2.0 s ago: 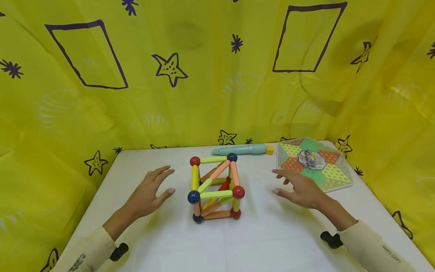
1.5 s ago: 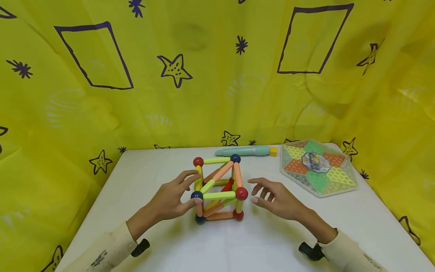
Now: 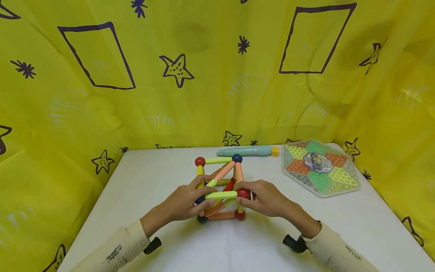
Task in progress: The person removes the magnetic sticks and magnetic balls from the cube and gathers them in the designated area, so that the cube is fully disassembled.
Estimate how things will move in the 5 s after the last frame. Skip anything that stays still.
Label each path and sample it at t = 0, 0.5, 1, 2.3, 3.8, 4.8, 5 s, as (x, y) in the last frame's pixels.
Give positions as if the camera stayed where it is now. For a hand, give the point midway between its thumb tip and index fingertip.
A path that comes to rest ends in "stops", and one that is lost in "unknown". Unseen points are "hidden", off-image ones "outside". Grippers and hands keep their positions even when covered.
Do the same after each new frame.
red magnetic ball: (244, 194) (244, 194) (244, 194) (246, 193) (258, 194) (274, 182) (269, 187)
short lime-green magnetic stick: (240, 204) (240, 204) (240, 204) (232, 202) (245, 205) (276, 197) (280, 202)
left hand: (219, 198) (219, 198) (219, 198) (219, 197) (219, 198) (203, 173) (202, 165)
right hand: (239, 198) (240, 197) (240, 197) (242, 197) (253, 189) (272, 180) (269, 185)

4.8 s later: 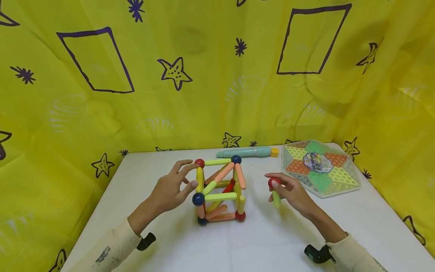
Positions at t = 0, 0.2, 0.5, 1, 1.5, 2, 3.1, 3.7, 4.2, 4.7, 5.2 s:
red magnetic ball: (274, 183) (269, 188) (266, 191) (264, 189) (262, 192) (263, 186) (257, 179) stops
short lime-green magnetic stick: (276, 198) (280, 202) (278, 198) (274, 193) (272, 193) (270, 186) (263, 176) (269, 184) (274, 191) (265, 199) (255, 197)
left hand: (202, 175) (201, 167) (204, 161) (209, 163) stops
right hand: (271, 181) (269, 186) (267, 189) (264, 193) (262, 196) (263, 190) (258, 180) (263, 177) (270, 191) (263, 204) (254, 200)

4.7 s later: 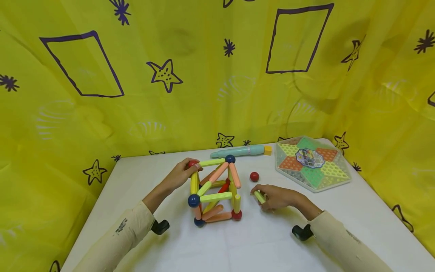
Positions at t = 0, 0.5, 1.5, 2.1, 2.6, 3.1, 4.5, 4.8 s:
short lime-green magnetic stick: (260, 197) (250, 195) (246, 195) stops
long yellow magnetic stick: (237, 204) (237, 204) (237, 204) (237, 204) (237, 203) (240, 205) (259, 233) (258, 234)
right hand: (258, 202) (249, 199) (248, 198) (250, 196) (242, 211) (240, 214) (256, 231) (255, 232)

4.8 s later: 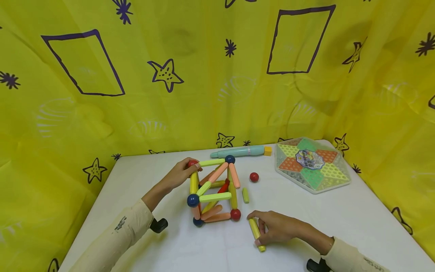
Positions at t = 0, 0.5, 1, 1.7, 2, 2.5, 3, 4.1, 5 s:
long salmon-orange magnetic stick: (235, 175) (235, 175) (235, 175) (235, 175) (235, 175) (238, 175) (237, 170) (246, 176) (256, 193)
left hand: (202, 165) (202, 165) (202, 165) (202, 165) (202, 165) (202, 166) (202, 166) (202, 166) (193, 169)
right hand: (254, 232) (253, 230) (252, 230) (254, 194) (247, 166) (239, 168) (236, 166) (241, 168) (258, 194)

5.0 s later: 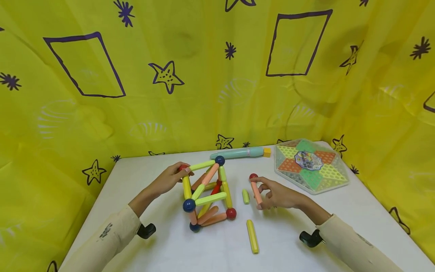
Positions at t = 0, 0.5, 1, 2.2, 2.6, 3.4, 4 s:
long salmon-orange magnetic stick: (256, 193) (264, 205) (264, 212) (261, 233) stops
long lime-green magnetic stick: (211, 199) (211, 199) (211, 199) (211, 199) (211, 199) (200, 196) (195, 194)
right hand: (257, 195) (265, 205) (265, 211) (263, 233) (262, 229) (218, 196) (194, 203)

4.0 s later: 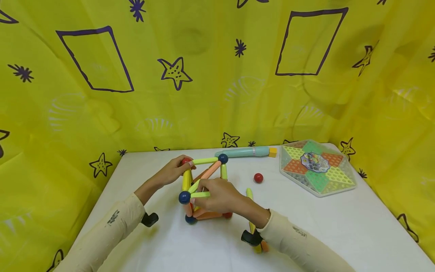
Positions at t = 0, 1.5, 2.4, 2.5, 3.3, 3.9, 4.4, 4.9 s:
long lime-green magnetic stick: (205, 194) (241, 207) (275, 214) (277, 216) (273, 232) (270, 232) stops
right hand: (199, 200) (237, 211) (270, 208) (272, 208) (271, 223) (267, 224) (267, 224) (267, 210)

